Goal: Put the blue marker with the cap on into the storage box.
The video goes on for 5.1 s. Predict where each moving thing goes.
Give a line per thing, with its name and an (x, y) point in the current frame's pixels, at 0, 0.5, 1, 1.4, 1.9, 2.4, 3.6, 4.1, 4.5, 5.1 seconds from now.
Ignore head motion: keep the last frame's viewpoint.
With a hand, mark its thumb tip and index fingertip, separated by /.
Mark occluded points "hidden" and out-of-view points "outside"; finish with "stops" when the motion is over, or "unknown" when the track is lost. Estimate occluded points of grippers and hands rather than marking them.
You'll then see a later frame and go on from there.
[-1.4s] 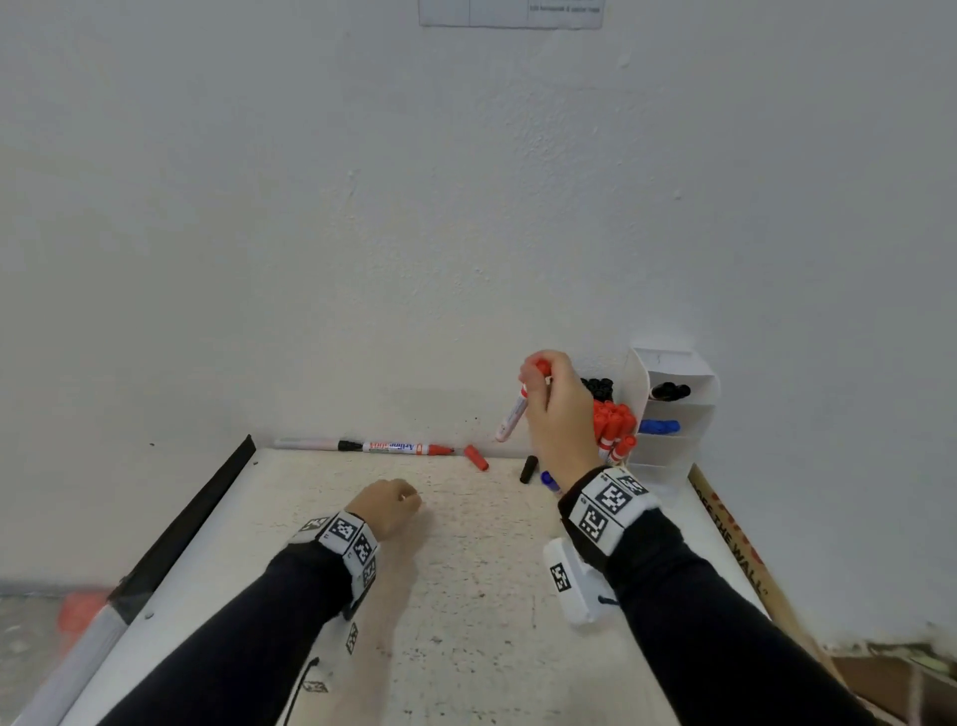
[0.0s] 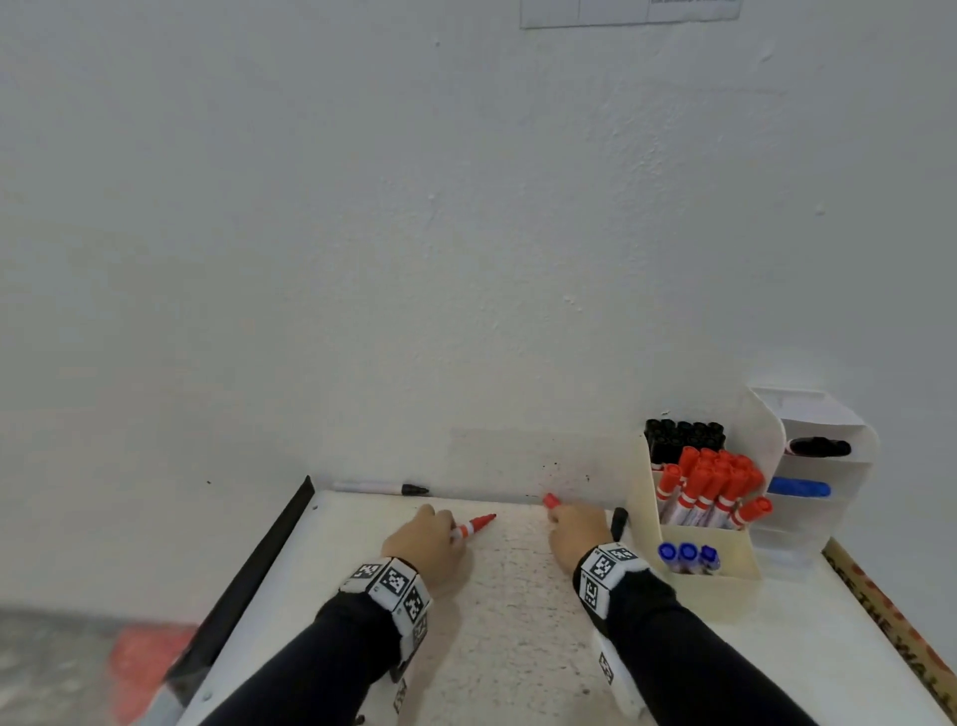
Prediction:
red whiteboard marker: (464, 530) (464, 543) (469, 543) (487, 543) (505, 521) (751, 417) (787, 527) (780, 523) stops
red marker cap: (550, 501) (508, 530) (506, 536) (514, 529) (530, 506) (763, 394) (789, 528) stops
black whiteboard marker: (378, 486) (378, 486) (378, 486) (378, 486) (378, 486) (378, 486) (405, 523) (437, 541) (426, 569) (469, 609)
black marker cap: (618, 522) (618, 522) (618, 522) (618, 522) (618, 522) (618, 522) (618, 522) (618, 522) (614, 518) (513, 603)
left hand: (461, 528)/(450, 527) (446, 546)/(459, 538) (464, 548)/(473, 520) (487, 551)/(495, 569) (504, 538)/(515, 522) (440, 520)/(428, 497) (413, 506)/(418, 504) (439, 533)/(442, 526) (425, 556)/(437, 547) (464, 607)/(486, 583)
right hand: (555, 525)/(543, 515) (511, 533)/(499, 527) (515, 513)/(525, 558) (516, 504)/(526, 539) (520, 481)/(543, 518) (751, 388)/(747, 397) (781, 508)/(782, 493) (545, 498)/(546, 479) (585, 548)/(600, 513) (521, 606)/(509, 603)

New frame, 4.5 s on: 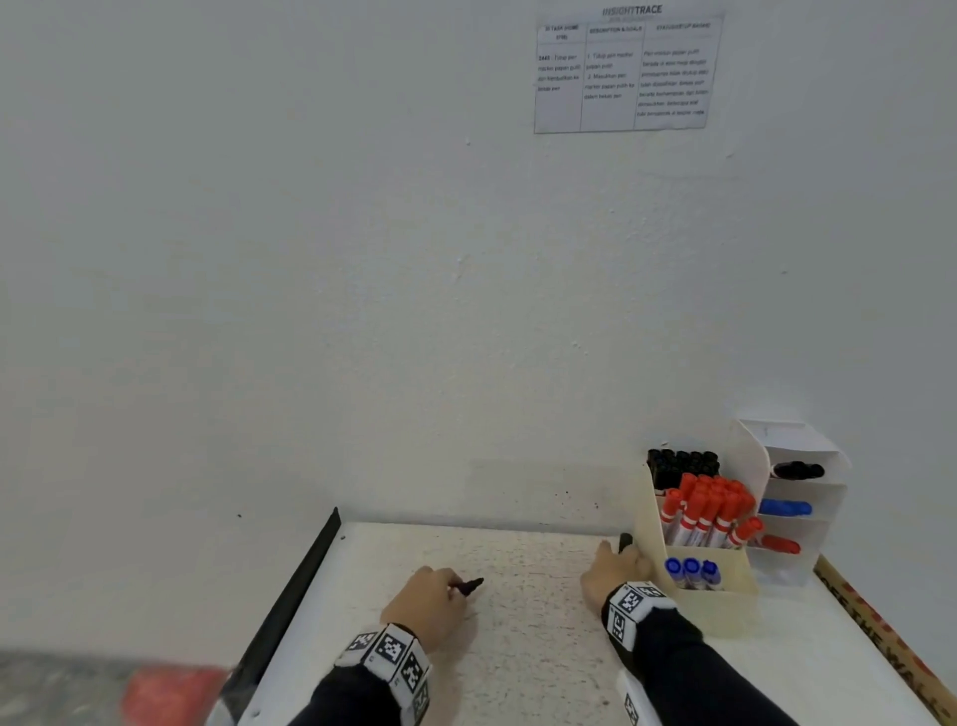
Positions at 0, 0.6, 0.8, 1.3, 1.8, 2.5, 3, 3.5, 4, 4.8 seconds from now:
black whiteboard marker: (455, 591) (499, 626) (527, 642) (570, 662) (578, 666) (877, 494) (825, 472) stops
black marker cap: (625, 542) (539, 617) (558, 633) (597, 652) (600, 651) (916, 444) (834, 473) stops
left hand: (453, 578)/(462, 571) (493, 624)/(511, 602) (528, 634)/(535, 608) (573, 678)/(569, 672) (583, 668)/(577, 701) (677, 617)/(649, 559) (686, 585)/(676, 547) (694, 578)/(699, 554) (683, 591)/(658, 536) (667, 543)/(679, 489)
right hand: (600, 571)/(611, 538) (545, 621)/(535, 616) (561, 630)/(548, 624) (593, 617)/(616, 667) (595, 609)/(613, 657) (889, 448)/(877, 437) (837, 474)/(828, 454) (710, 595)/(691, 556) (740, 575)/(742, 514) (706, 524)/(707, 474)

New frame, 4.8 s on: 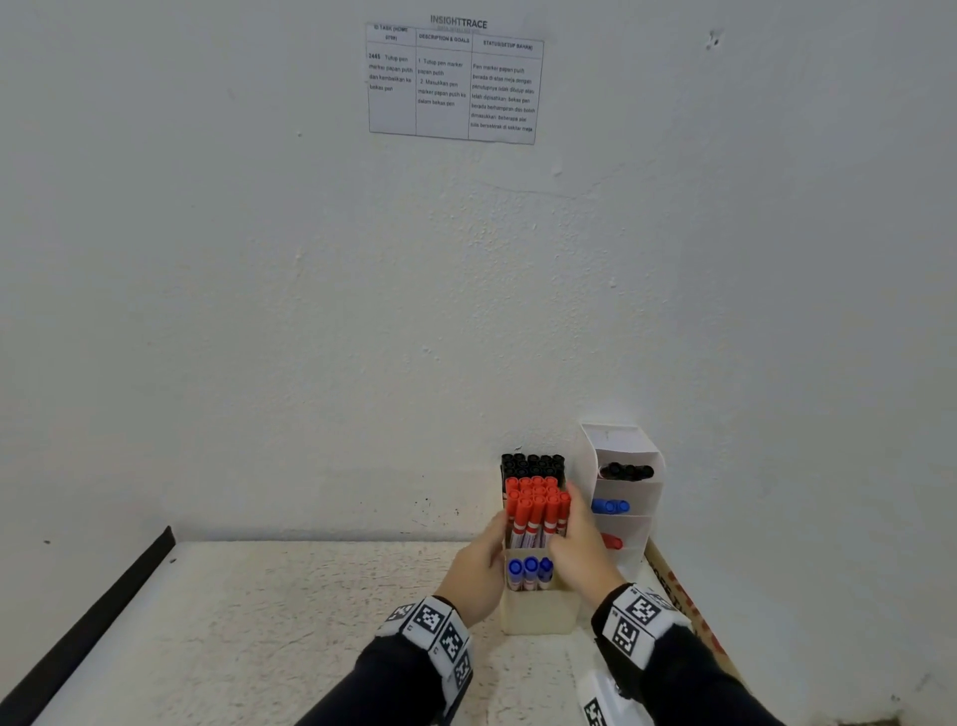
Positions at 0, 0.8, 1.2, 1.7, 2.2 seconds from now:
left hand: (502, 546)/(517, 492) (506, 570)/(513, 507) (522, 581)/(511, 520) (514, 590)/(514, 543) (512, 583)/(521, 544)
right hand: (542, 525)/(549, 477) (552, 507)/(561, 487) (556, 500)/(558, 487) (574, 579)/(568, 549) (559, 575)/(580, 512)

